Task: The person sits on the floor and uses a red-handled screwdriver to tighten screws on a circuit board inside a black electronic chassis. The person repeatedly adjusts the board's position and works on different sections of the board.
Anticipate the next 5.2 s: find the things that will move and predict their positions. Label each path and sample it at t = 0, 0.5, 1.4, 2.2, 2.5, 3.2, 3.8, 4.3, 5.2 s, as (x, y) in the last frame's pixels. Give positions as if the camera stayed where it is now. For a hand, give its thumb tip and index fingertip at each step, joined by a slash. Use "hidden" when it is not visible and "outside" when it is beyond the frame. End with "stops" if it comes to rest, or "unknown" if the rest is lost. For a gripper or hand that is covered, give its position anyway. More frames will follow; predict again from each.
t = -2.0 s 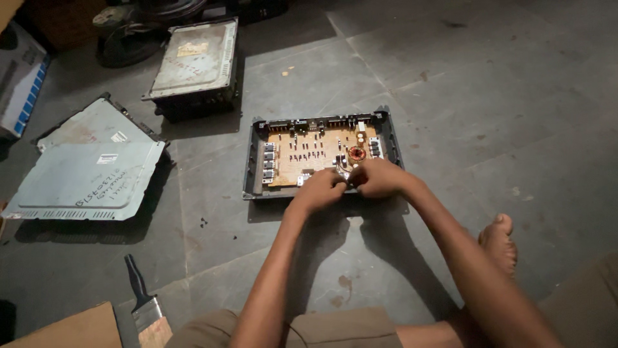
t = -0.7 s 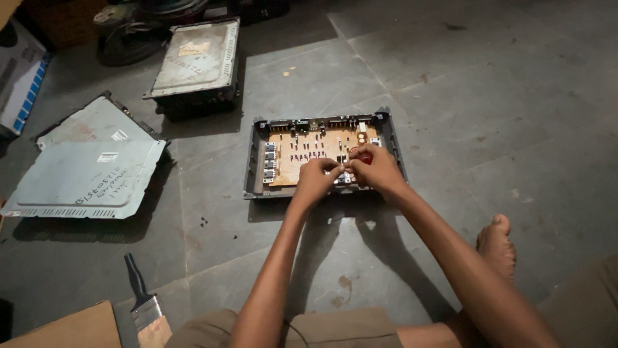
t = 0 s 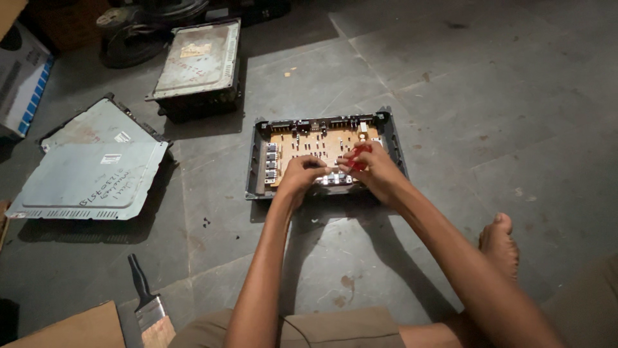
red-handled screwdriver: (358, 158) (354, 151) (352, 150) (354, 152) (346, 149) (323, 154) stops
left hand: (329, 171)/(327, 168) (333, 170)/(335, 167) (333, 173)/(341, 168) (331, 173)/(335, 164) (330, 174)/(333, 164) (319, 172)/(321, 166) (317, 170)/(312, 149) (318, 172)/(313, 146) (316, 170)/(314, 152)
right hand: (357, 153)/(355, 144) (345, 153)/(351, 139) (347, 157)/(347, 141) (342, 155)/(353, 139) (336, 156)/(344, 136) (329, 160)/(329, 140) stops

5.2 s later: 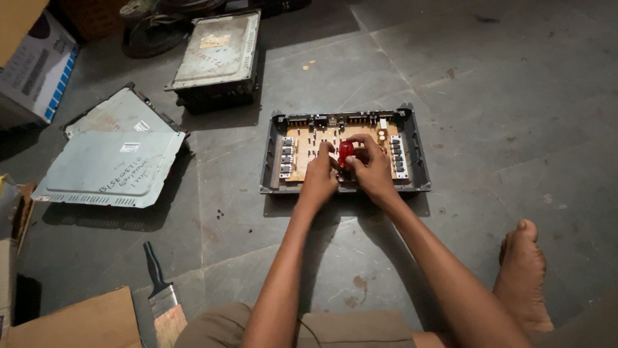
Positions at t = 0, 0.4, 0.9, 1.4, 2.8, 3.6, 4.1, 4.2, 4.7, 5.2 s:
red-handled screwdriver: (345, 154) (343, 154) (342, 155) (339, 160) (341, 162) (339, 164) (334, 158) stops
right hand: (349, 158)/(351, 139) (340, 160)/(349, 142) (339, 160)/(347, 149) (341, 159)/(338, 147) (344, 160)/(338, 147) (335, 162)/(341, 150) (321, 162)/(338, 154) (324, 163)/(339, 152) (329, 170)/(332, 157) (336, 169)/(338, 157)

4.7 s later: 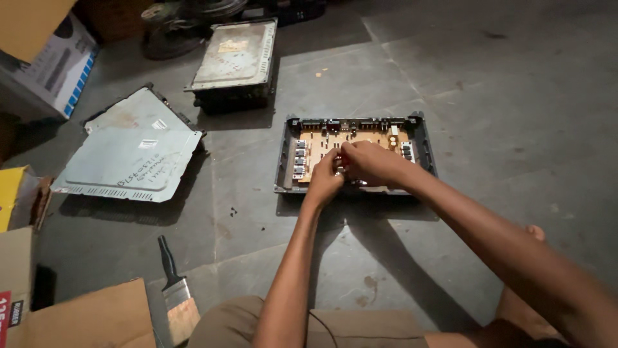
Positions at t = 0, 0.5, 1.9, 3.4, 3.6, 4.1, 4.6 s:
left hand: (338, 173)/(346, 155) (345, 170)/(349, 149) (343, 177)/(349, 165) (349, 170)/(349, 158) (350, 168)/(351, 158) (345, 172)/(349, 160) (354, 173)/(357, 161)
right hand: (346, 168)/(350, 156) (353, 168)/(356, 156) (347, 166)/(366, 159) (354, 166)/(352, 149) (351, 162)/(358, 156) (345, 165)/(350, 159) (358, 169)/(369, 164)

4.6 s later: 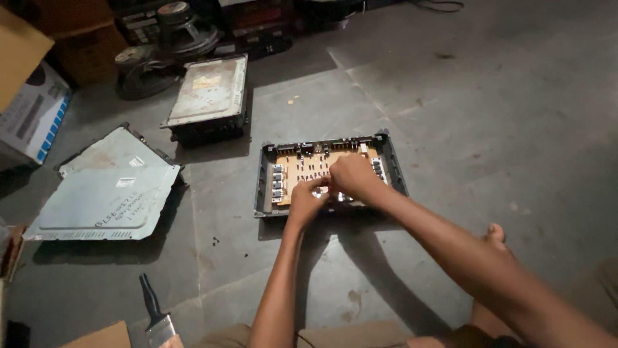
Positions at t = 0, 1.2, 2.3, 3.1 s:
right hand: (331, 187)/(341, 182) (324, 189)/(331, 179) (319, 195)/(330, 185) (319, 186)/(328, 176)

